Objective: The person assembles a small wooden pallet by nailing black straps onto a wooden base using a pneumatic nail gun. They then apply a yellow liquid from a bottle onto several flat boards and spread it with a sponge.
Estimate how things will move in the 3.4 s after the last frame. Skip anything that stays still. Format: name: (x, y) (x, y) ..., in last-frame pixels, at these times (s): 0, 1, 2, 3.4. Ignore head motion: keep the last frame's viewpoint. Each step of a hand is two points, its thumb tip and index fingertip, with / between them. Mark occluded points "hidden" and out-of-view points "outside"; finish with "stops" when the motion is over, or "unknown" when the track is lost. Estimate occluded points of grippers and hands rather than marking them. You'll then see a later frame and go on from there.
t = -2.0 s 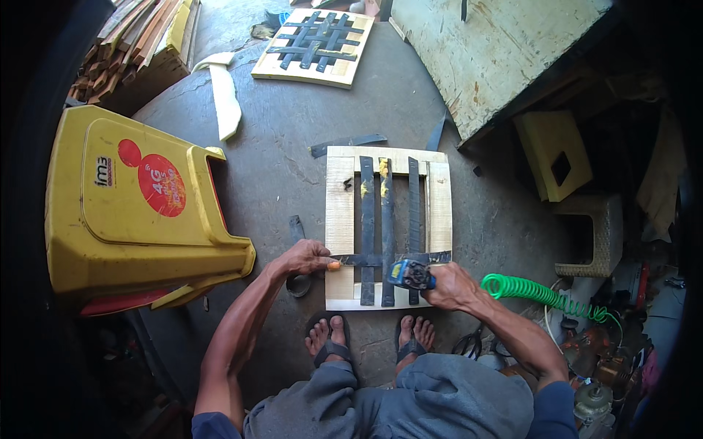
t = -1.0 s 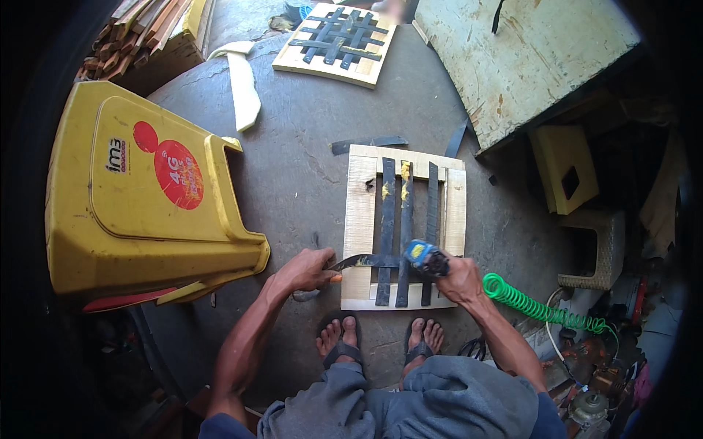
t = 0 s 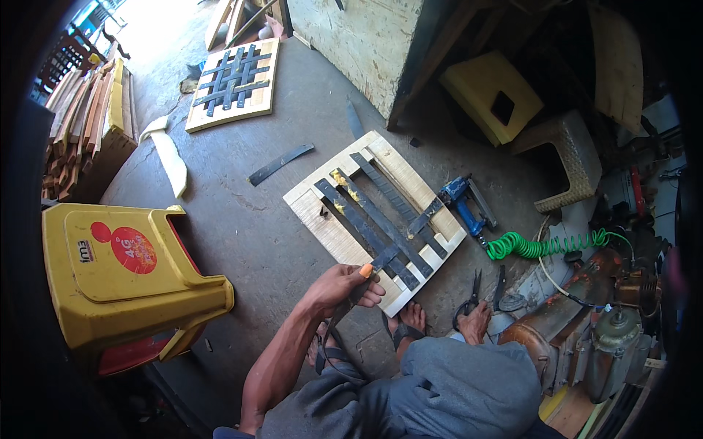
wooden frame with black straps: (376, 219) (362, 225) (362, 225) (338, 209)
black scissors: (470, 302) (410, 295) (468, 288) (468, 288)
long black rubber strap: (358, 285) (334, 238) (286, 258) (309, 263)
left hand: (366, 268)/(377, 279) (334, 219)/(350, 219) (299, 255)/(294, 250) (331, 243)/(323, 237)
right hand: (471, 311)/(482, 298) (403, 298)/(424, 291) (391, 264)/(395, 270) (341, 233)/(349, 242)

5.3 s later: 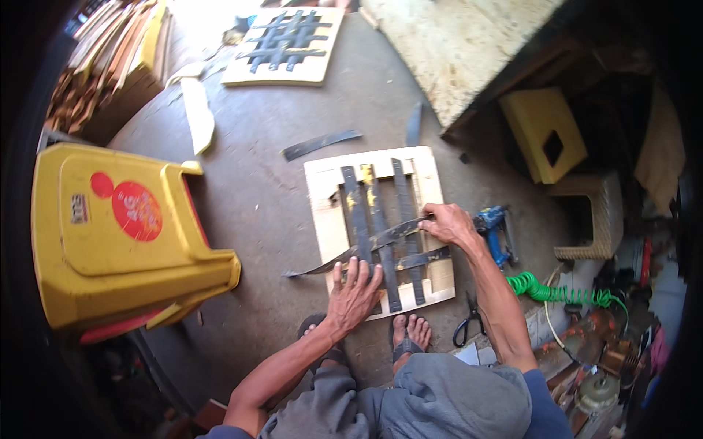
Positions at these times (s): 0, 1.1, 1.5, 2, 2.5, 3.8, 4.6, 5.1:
wooden frame with black straps: (379, 230) (379, 220) (373, 259) (368, 289) (377, 285) stops
blue pneumatic nail gun: (495, 234) (495, 234) (495, 234) (495, 234) (495, 234) (495, 234) (495, 234) (485, 245)
long black rubber strap: (358, 250) (343, 233) (339, 252) (335, 288) (336, 289) (341, 287) (350, 297) (355, 292)
left hand: (381, 294)/(380, 267) (381, 220)/(374, 216) (367, 247)/(355, 247) (364, 281)/(355, 278) (362, 281)/(353, 276) (380, 274)/(373, 265) (410, 318)/(415, 288) (414, 315)/(417, 285)
right hand: (423, 224)/(428, 217) (388, 233)/(400, 228) (376, 274)/(385, 281) (389, 283)/(384, 270) (390, 276)/(382, 267) (400, 275)/(397, 273) (439, 267)/(444, 266) (481, 262)/(481, 251)

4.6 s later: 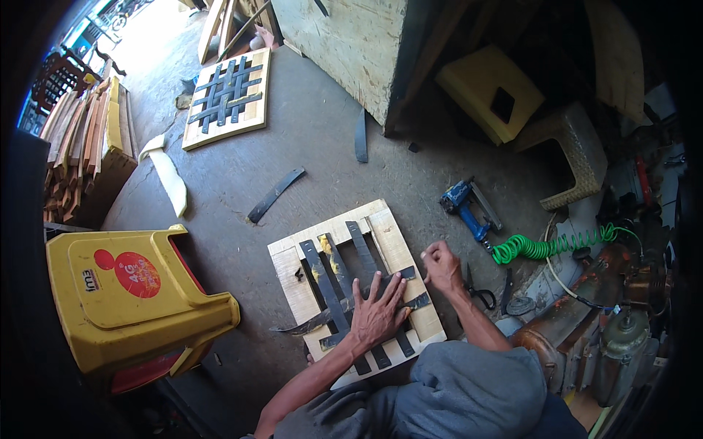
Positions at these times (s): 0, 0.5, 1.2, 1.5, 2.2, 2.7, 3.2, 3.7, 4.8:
wooden frame with black straps: (354, 288) (354, 288) (354, 288) (355, 289) (353, 269) (325, 254) (321, 222) (319, 210) (333, 227)
blue pneumatic nail gun: (469, 211) (461, 220) (437, 265) (446, 259) (354, 298) (353, 281) (326, 237) (323, 222) (473, 196)
black scissors: (479, 293) (479, 293) (479, 293) (479, 293) (479, 293) (479, 293) (479, 293) (479, 293) (466, 302)
long black rubber strap: (344, 306) (348, 300) (346, 302) (346, 301) (333, 304) (319, 284) (299, 245) (298, 240) (332, 265)
left hand: (408, 311)/(404, 281) (410, 307)/(405, 278) (372, 301)/(364, 277) (324, 328)/(298, 322) (328, 311)/(327, 312) (320, 292)/(320, 302) (296, 248)/(286, 255) (297, 242)/(294, 244) (330, 284)/(338, 296)
right hand: (424, 255)/(429, 252) (463, 237)/(462, 227) (447, 269)/(445, 263) (450, 273)/(449, 265) (365, 306)/(363, 293) (364, 284)/(356, 275) (331, 240)/(324, 233) (329, 225)/(326, 217) (460, 278)/(466, 271)

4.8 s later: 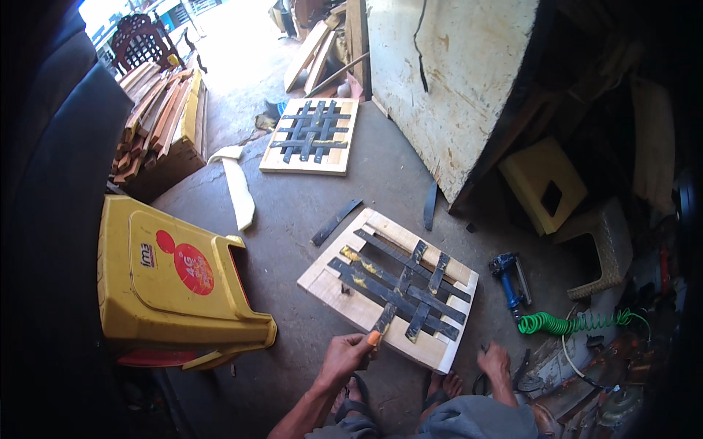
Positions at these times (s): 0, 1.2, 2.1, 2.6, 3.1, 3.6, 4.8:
wooden frame with black straps: (393, 288) (434, 253) (406, 271) (387, 275) (388, 297) stops
black scissors: (483, 375) (517, 351) (433, 332) (495, 340) (491, 344) (487, 348) hidden
long black rubber strap: (384, 319) (415, 231) (331, 236) (243, 138) stops
short black rubber strap: (429, 206) (429, 206) (429, 206) (429, 206) (429, 206) (418, 196) (377, 270)
left hand: (377, 336)/(379, 348) (442, 220)/(442, 244) (336, 223)/(347, 235) (347, 295)/(329, 284) (326, 256)/(317, 250) (306, 241)/(291, 232) (400, 294)/(388, 269)
right hand: (482, 354)/(489, 348) (500, 353)/(511, 345) (413, 336)/(436, 324) (476, 333)/(487, 320) (449, 284)/(459, 288) (408, 216)/(415, 213) (400, 258)/(403, 254)

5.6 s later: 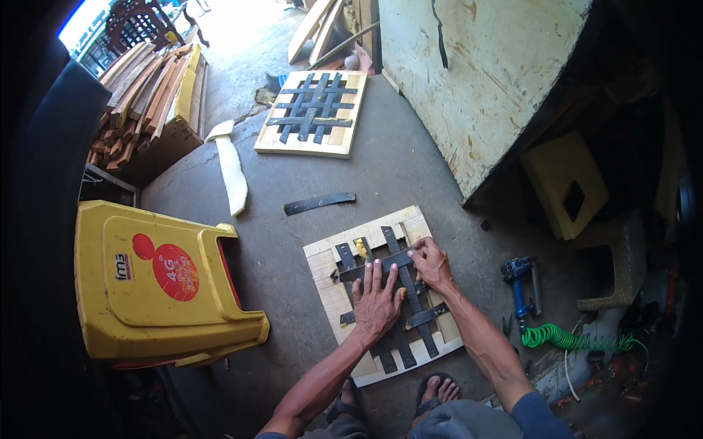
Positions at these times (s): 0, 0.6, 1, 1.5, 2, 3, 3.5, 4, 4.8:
short black rubber strap: (379, 264) (389, 262) (373, 192) (263, 74) (263, 74) (263, 74) (263, 74) (263, 74) hidden
wooden frame with woven black straps: (313, 112) (313, 112) (313, 112) (314, 110) (253, 112) (239, 119) stops
left hand: (400, 291)/(393, 266) (271, 184)/(258, 182) (283, 189)/(266, 185) (288, 204)/(269, 192) (279, 206)/(262, 196) (273, 117)/(268, 113) (277, 127)/(275, 129) (222, 128)/(221, 137) (222, 25)/(219, 32)
right hand: (411, 252)/(416, 248) (416, 250)/(417, 247) (401, 201)/(406, 198) (350, 107)/(371, 98) (333, 118)/(344, 107) (340, 135)/(348, 119) (340, 139)/(350, 128) (334, 133)/(345, 150) (308, 47)/(314, 55)

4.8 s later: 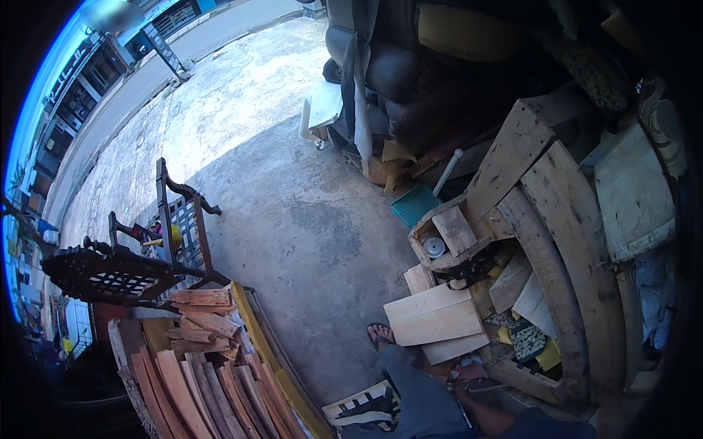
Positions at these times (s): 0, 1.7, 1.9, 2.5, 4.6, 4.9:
black rubber strap: hidden (510, 204) (511, 204) (422, 186) outside outside
left hand: (345, 387)/(341, 388) (344, 208)/(339, 204) (341, 207)/(337, 203) (308, 232)/(306, 224) outside outside
right hand: (447, 392)/(449, 393) (510, 208)/(513, 214) (508, 209)/(509, 215) (410, 194)/(404, 199) outside outside

